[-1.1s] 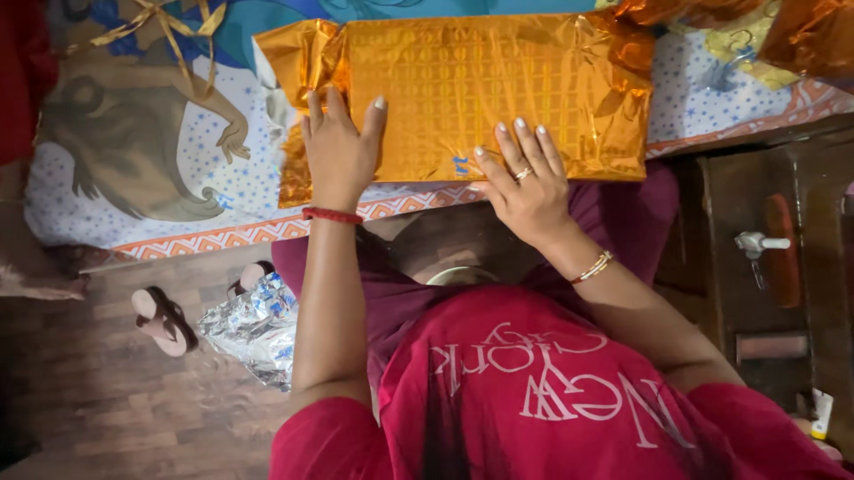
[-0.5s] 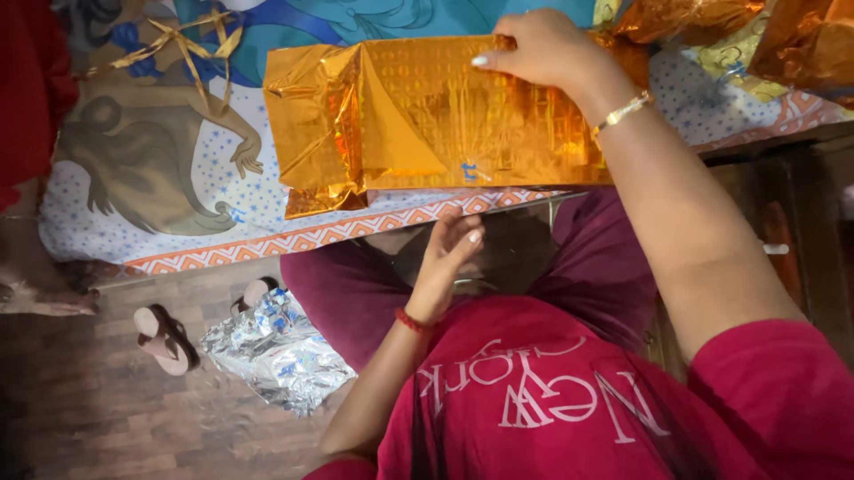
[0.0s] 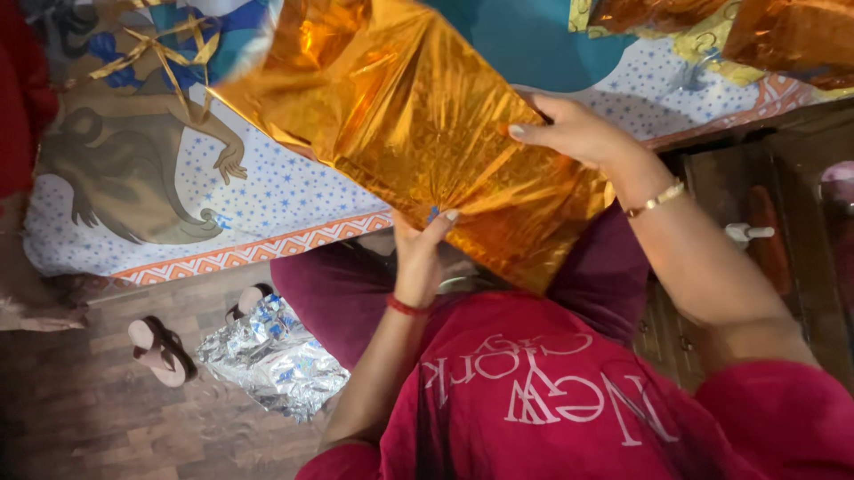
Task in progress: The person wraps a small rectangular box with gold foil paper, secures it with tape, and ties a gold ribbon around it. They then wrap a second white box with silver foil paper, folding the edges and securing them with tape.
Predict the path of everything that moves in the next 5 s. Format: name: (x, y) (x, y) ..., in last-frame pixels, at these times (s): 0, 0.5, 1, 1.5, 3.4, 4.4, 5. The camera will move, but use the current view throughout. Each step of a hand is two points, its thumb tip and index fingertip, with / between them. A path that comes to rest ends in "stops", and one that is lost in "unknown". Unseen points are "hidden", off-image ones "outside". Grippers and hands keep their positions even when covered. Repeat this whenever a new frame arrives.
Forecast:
box wrapped in gold foil: (434, 140) (443, 89) (426, 89) (431, 97) (424, 95) (434, 109) (440, 111)
left hand: (452, 216)/(417, 178) (401, 190)/(368, 117) (401, 168)/(278, 103) (349, 120)/(272, 82) outside (403, 168)/(403, 104) (405, 165)/(397, 95)
right hand: (511, 133)/(508, 101) (513, 138)/(516, 54) (501, 120)/(515, 51) (532, 57)/outside (394, 183)/(364, 115) (460, 129)/(446, 85) (553, 63)/outside

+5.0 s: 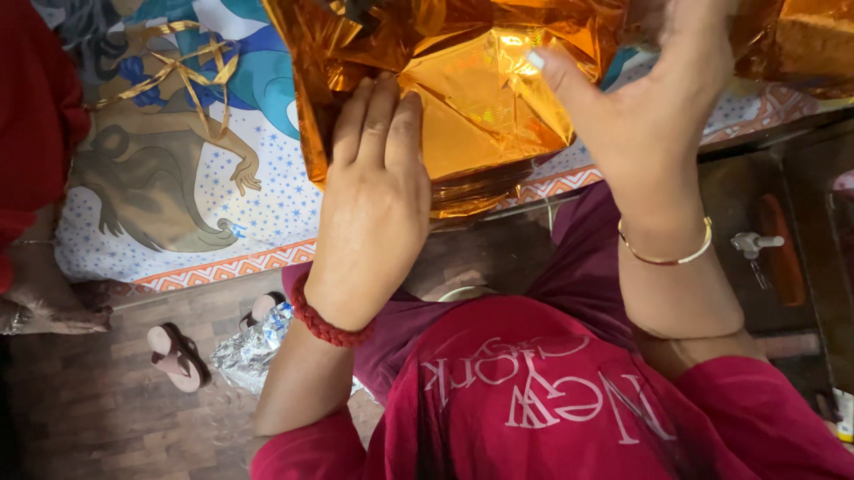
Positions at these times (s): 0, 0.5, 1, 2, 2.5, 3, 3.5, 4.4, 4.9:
box wrapped in gold foil: (447, 107) (450, 111) (448, 110) (446, 117) (442, 117) (433, 111) (421, 113) (448, 120) (446, 114)
left hand: (413, 160)/(406, 90) (422, 151)/(413, 78) (426, 152)/(414, 82) (432, 154)/(412, 75) (418, 131)/(415, 56) (352, 9)/outside (271, 101)/(175, 72) (391, 104)/(384, 98) (405, 36)/outside
right hand: (558, 58)/outside (546, 43)/(600, 4) (603, 33)/(650, 17) (500, 113)/(518, 105) (450, 188)/(473, 135) (452, 180)/(470, 128) (449, 181)/(469, 139) (456, 169)/(456, 111) (456, 167)/(461, 112)

